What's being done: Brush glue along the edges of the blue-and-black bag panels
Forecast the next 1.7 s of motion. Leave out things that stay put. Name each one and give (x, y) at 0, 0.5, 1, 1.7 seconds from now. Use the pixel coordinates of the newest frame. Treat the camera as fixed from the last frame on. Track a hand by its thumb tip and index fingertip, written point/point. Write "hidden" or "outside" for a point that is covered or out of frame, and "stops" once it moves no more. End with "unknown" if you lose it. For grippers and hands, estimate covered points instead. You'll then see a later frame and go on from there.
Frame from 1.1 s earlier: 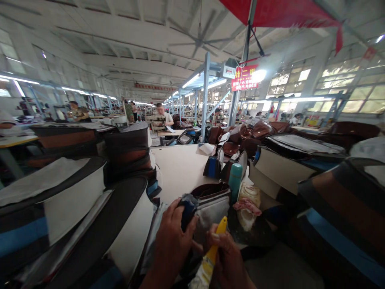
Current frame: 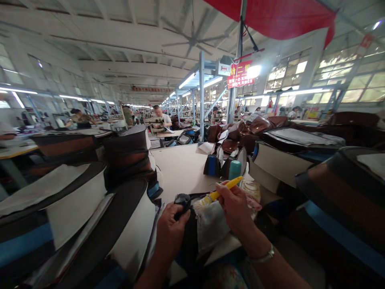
yellow-handled glue brush: (218, 193) (208, 191) (217, 195) (231, 228)
left hand: (188, 210)/(188, 213) (189, 213)/(189, 218) (188, 214)/(186, 217) (187, 216)/(179, 217)
right hand: (216, 184)/(218, 190) (210, 183)/(210, 190) (210, 192)/(209, 194) (224, 223)/(222, 224)

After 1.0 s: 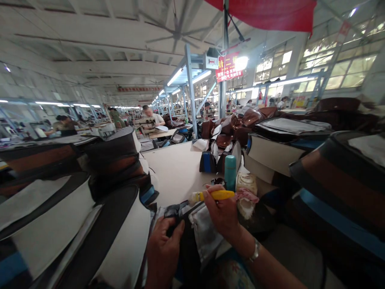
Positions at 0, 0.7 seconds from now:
yellow-handled glue brush: (212, 196) (227, 230)
right hand: (204, 193)/(203, 196) (221, 226)/(218, 228)

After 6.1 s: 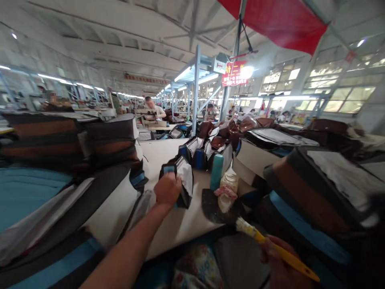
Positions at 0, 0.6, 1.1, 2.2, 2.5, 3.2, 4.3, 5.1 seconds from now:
yellow-handled glue brush: (272, 246) (230, 197) (228, 201) (201, 191) (216, 186) (215, 190) (233, 188) (179, 210)
blue, black and brown bag with patterned lining: (177, 181) (178, 192) (178, 190) (182, 196) (183, 195) (184, 196) (184, 199) (172, 195)
left hand: (179, 175)/(175, 180) (166, 213)/(157, 207) (171, 201)/(170, 196) (188, 198)/(192, 198) (189, 199)/(191, 192) (191, 197)/(195, 196) (186, 199)/(192, 195) (166, 192)/(162, 187)
right hand: (270, 243)/(270, 239) (226, 196)/(225, 196) (225, 200)/(224, 200) (198, 191)/(195, 188) (212, 188)/(209, 183) (211, 191)/(208, 186) (223, 185)/(223, 182) (187, 198)/(184, 206)

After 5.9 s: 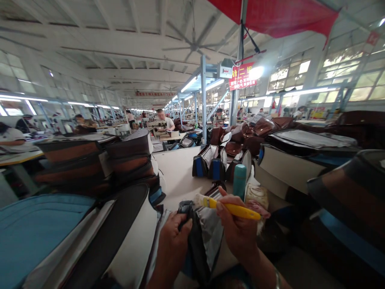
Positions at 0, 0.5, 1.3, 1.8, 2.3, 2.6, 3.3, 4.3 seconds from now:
yellow-handled glue brush: (227, 208) (271, 214) (294, 239) (278, 227) (267, 217) (269, 217) (269, 238) (235, 228)
blue, black and brown bag with patterned lining: (202, 231) (207, 229) (206, 218) (209, 222) (205, 224) (204, 224) (205, 222) (206, 220)
left hand: (191, 217)/(194, 219) (189, 216)/(190, 212) (200, 182)/(200, 183) (191, 205)/(199, 204) (184, 253)/(194, 244) (209, 277)/(196, 250) (209, 245)/(210, 231) (216, 227)/(219, 218)
right hand: (217, 204)/(214, 204) (267, 210)/(266, 208) (291, 233)/(290, 238) unknown

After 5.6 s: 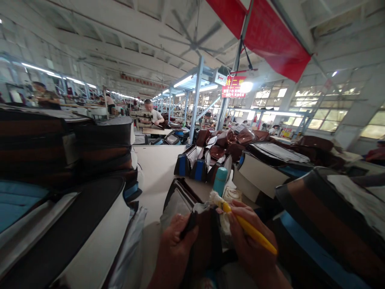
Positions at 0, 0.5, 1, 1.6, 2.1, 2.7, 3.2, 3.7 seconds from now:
yellow-handled glue brush: (241, 221) (250, 222) (244, 224) (252, 198) (214, 252) (217, 216) (216, 209) (220, 207)
blue, black and brown bag with patterned lining: (191, 225) (193, 226) (192, 227) (192, 229) (183, 236) (176, 239) stops
left hand: (199, 226)/(201, 217) (203, 229)/(210, 222) (210, 241)/(215, 230) (203, 237)/(209, 227) (166, 222)/(171, 225) (163, 221)/(166, 210) (167, 217)/(174, 211) (164, 215)/(167, 210)
right hand: (232, 221)/(231, 214) (239, 216)/(237, 211) (232, 222)/(228, 224) (242, 198)/(242, 198) (227, 237)/(219, 244) (221, 214)/(218, 215) (202, 206)/(200, 205) (216, 206)/(214, 203)

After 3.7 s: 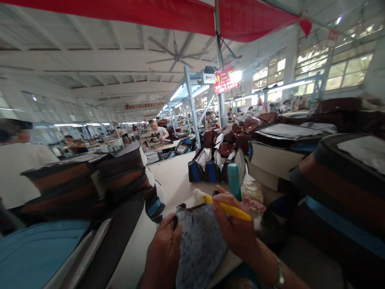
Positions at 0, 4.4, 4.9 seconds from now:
blue, black and brown bag with patterned lining: (197, 243) hidden (180, 167)
brown-and-black bag with blue panel: (41, 253) (160, 171) (205, 222)
left hand: (179, 222)/(182, 217) (127, 154)/(130, 162) (203, 223)/(204, 227)

